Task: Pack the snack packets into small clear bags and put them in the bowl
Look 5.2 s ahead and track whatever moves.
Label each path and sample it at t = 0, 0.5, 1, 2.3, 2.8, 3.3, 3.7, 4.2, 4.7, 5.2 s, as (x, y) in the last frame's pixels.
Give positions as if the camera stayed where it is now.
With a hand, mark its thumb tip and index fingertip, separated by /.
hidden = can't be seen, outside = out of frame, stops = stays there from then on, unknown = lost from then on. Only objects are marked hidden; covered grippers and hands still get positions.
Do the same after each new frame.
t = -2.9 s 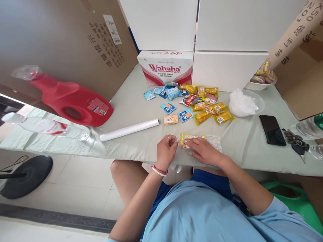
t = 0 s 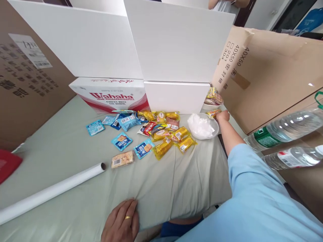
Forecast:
small clear plastic bag: hidden hidden hidden (141, 176) (150, 174) (150, 178) (146, 170) (161, 184) (151, 178) (148, 181)
small clear plastic bag: hidden hidden hidden (143, 180) (214, 130) (210, 129) stops
left hand: (133, 209)/(140, 200) (133, 207)/(139, 201) (133, 206)/(137, 201) (122, 193)/(128, 190) (135, 195)/(130, 189) (133, 197)/(130, 192) (119, 195)/(122, 196) (123, 189)/(139, 178) (122, 179)/(122, 187) (122, 186)/(130, 197)

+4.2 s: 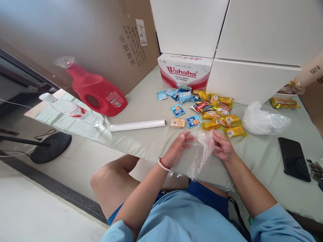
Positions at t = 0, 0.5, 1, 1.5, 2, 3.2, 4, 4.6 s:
small clear plastic bag: (201, 152) (193, 145) (191, 145) (189, 144) (196, 145) (191, 150) (201, 150) (202, 149)
left hand: (184, 136)/(190, 137) (182, 131)/(177, 138) (183, 135)/(182, 147) (164, 145)/(162, 146) (184, 162)/(181, 156) (163, 143)/(164, 148) (167, 137)/(168, 135) (173, 135)/(172, 141)
right hand: (212, 136)/(211, 136) (205, 135)/(204, 134) (194, 147)/(195, 148) (209, 133)/(212, 134) (211, 131)/(214, 132) (211, 169)/(205, 169) (217, 141)/(218, 136) (227, 135)/(228, 135)

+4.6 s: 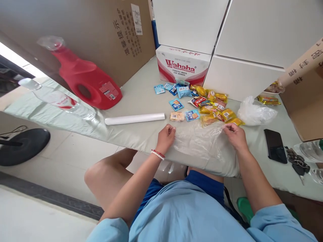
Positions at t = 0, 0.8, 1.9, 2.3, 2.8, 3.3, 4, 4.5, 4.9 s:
small clear plastic bag: (200, 140) (193, 139) (193, 144) (184, 145) (180, 145) (191, 142) (196, 140) (195, 144) (198, 145)
left hand: (174, 127)/(173, 133) (170, 128)/(169, 131) (171, 128)/(169, 131) (171, 130)/(168, 131) (164, 131)/(162, 126) (170, 139)/(170, 141) (174, 149)/(178, 134) (168, 147)/(177, 131) (173, 137)/(178, 132)
right hand: (223, 126)/(223, 127) (188, 168)/(188, 173) (197, 163)/(190, 162) (180, 148)/(180, 149) (187, 151)/(179, 153) (210, 136)/(201, 136) (187, 151)/(186, 154) (177, 153)/(175, 153) (165, 166)/(161, 154)

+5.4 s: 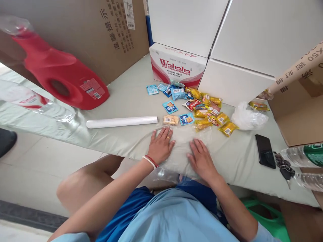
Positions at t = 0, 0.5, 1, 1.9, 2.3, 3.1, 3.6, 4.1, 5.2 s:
dark blue snack packet: (168, 91) (168, 91) (168, 91) (168, 91) (168, 91) (168, 91) (178, 90) (175, 95) (180, 150)
red and white snack packet: (192, 105) (192, 105) (192, 105) (185, 103) (181, 103) hidden hidden hidden (201, 108)
right hand: (188, 156)/(188, 145) (212, 122)/(209, 119) (198, 115)/(201, 113) (183, 111)/(187, 102) (177, 98)/(180, 96) (172, 95)/(168, 87) (179, 87)/(186, 86) (178, 101)/(177, 91) (181, 154)/(181, 144)

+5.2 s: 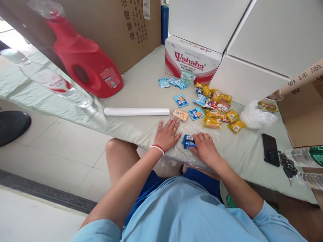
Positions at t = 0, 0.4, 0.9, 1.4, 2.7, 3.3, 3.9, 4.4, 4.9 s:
small clear plastic bag: (193, 143) (193, 143) (192, 145) (197, 139) (191, 135) (194, 139) (191, 140) (196, 137) (199, 138)
dark blue snack packet: (190, 142) (194, 139) (194, 140) (194, 140) (195, 141) (192, 139) (190, 139) (193, 135) (191, 135)
left hand: (181, 133)/(180, 123) (179, 131)/(179, 120) (160, 159)/(174, 157) (172, 135)/(171, 139) (191, 141)/(193, 139) (175, 134)/(177, 132) (179, 138)/(177, 136) (198, 141)/(201, 140) (197, 149)/(201, 142)
right hand: (191, 145)/(191, 136) (196, 146)/(195, 132) (217, 174)/(211, 168) (224, 147)/(223, 153) (198, 136)/(193, 135) (196, 146)/(184, 144) (194, 146)/(185, 147) (200, 150)/(192, 151) (207, 141)/(204, 140)

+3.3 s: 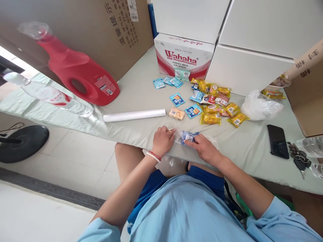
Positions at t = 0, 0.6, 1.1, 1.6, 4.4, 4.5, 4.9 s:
small clear plastic bag: (192, 138) (188, 139) (192, 135) (196, 136) (284, 100) stops
small clear plastic bag: (271, 108) (271, 108) (271, 108) (271, 108) (276, 102) (262, 109) (196, 142)
dark blue snack packet: (190, 137) (188, 138) (190, 133) (190, 133) (285, 100) stops
left hand: (172, 134)/(175, 131) (176, 138)/(174, 136) (194, 139)/(198, 138) (195, 147)/(200, 140) (176, 139)/(180, 137) (176, 139)/(179, 138) (198, 144)/(194, 144)
right hand: (195, 144)/(183, 143) (193, 144)/(184, 146) (198, 148)/(190, 150) (205, 138)/(202, 138) (277, 107)/(276, 107) unknown

